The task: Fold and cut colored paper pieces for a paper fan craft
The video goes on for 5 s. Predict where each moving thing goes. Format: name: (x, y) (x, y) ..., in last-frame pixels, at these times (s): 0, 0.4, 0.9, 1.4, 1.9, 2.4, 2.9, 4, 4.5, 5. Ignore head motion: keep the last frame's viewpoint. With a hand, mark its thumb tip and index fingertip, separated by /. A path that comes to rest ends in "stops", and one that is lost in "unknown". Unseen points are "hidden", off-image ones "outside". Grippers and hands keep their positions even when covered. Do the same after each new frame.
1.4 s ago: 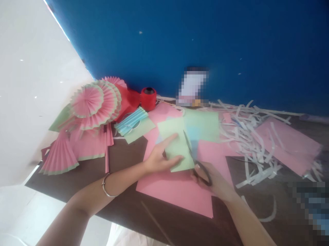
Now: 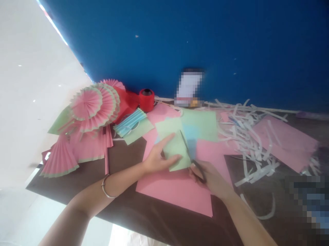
light green paper sheet: (173, 144) (173, 144) (172, 143) (175, 150) (178, 158) stops
left hand: (179, 158)/(174, 134) (179, 158)/(173, 134) (175, 149)/(173, 132) (174, 148)/(172, 132) (178, 159)/(178, 139) stops
right hand: (188, 165)/(192, 173) (186, 166)/(194, 175) (187, 164)/(196, 175) (192, 164)/(194, 178) (192, 166)/(185, 166) (191, 165)/(180, 162) (191, 163)/(181, 158) (188, 163)/(180, 165) stops

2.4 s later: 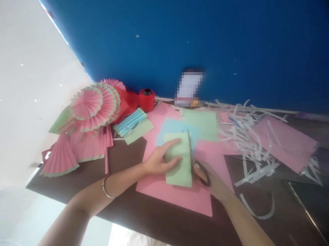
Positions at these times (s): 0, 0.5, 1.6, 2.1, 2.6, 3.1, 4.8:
light green paper sheet: (178, 159) (179, 158) (178, 157) (178, 157) (178, 157) (177, 157) (162, 133)
left hand: (179, 159)/(180, 139) (178, 159)/(180, 140) (178, 159)/(179, 140) (178, 159)/(179, 139) (178, 159)/(179, 139) (177, 158)/(179, 139) (166, 137)/(163, 132)
right hand: (191, 164)/(181, 161) (191, 162)/(182, 158) (189, 163)/(180, 164) (189, 164)/(182, 168) (189, 164)/(182, 166) (189, 162)/(193, 175) unknown

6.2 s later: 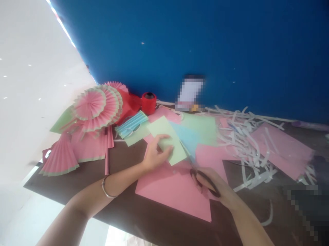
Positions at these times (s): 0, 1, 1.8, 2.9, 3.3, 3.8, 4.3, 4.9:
light green paper sheet: (167, 139) (166, 139) (165, 139) (166, 140) (166, 140) (167, 140) (166, 141) (174, 149)
left hand: (171, 146)/(169, 139) (170, 145)/(168, 137) (170, 145)/(167, 137) (169, 145)/(167, 136) (169, 145)/(167, 135) (169, 145)/(167, 136) (170, 146)/(166, 132) (179, 157)/(174, 136)

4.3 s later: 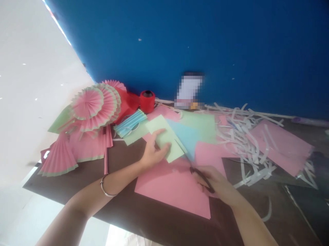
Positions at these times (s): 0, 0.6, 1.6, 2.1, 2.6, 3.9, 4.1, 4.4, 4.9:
light green paper sheet: (166, 139) (173, 147) stops
left hand: (169, 144)/(165, 130) (178, 155)/(174, 134) (179, 156)/(172, 133) stops
right hand: (190, 171)/(202, 183) (190, 168)/(198, 183) (189, 167)/(193, 181) (189, 167)/(195, 180) (188, 167)/(196, 179) (188, 167)/(195, 179) (188, 169)/(196, 180) (189, 168)/(198, 180) (189, 167)/(200, 180)

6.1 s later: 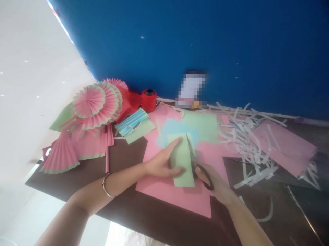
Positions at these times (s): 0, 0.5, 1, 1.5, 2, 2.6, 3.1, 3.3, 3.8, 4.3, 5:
light green paper sheet: (181, 159) (182, 157) (183, 162) (183, 162) (183, 163) (183, 163) (183, 163) (183, 164) (183, 163) (182, 163) (185, 166)
left hand: (184, 171)/(181, 136) (178, 151)/(171, 130) (180, 151)/(180, 148) (180, 152)/(181, 149) (180, 152)/(179, 150) (180, 151)/(180, 150) (180, 151)/(181, 152) (180, 151)/(182, 153) (180, 150)/(182, 152) (179, 150)/(181, 153) (181, 154)/(185, 153)
right hand: (192, 168)/(192, 176) (193, 168)/(193, 178) (194, 168)/(188, 175) (192, 168)/(192, 177) (193, 168)/(193, 178) (191, 169)/(190, 178) (190, 169)/(189, 177) (191, 169)/(190, 177) (191, 166)/(190, 177) (191, 166)/(192, 177) (193, 167)/(186, 170)

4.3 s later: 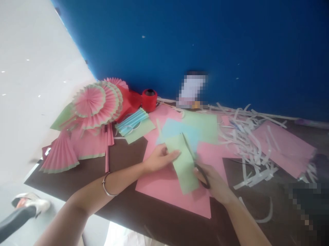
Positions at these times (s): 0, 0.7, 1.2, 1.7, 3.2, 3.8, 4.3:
light green paper sheet: (182, 163) (185, 167) (185, 167) (185, 169) stops
left hand: (180, 151)/(181, 153) (182, 154)/(185, 153) (181, 154)/(185, 154) (183, 156)/(188, 154) (184, 158)/(186, 160) stops
right hand: (191, 167)/(192, 177) (194, 168)/(186, 171) (191, 168)/(183, 170) (195, 167)/(182, 164) (195, 166)/(183, 160) (195, 165)/(183, 160) (191, 168)/(180, 162)

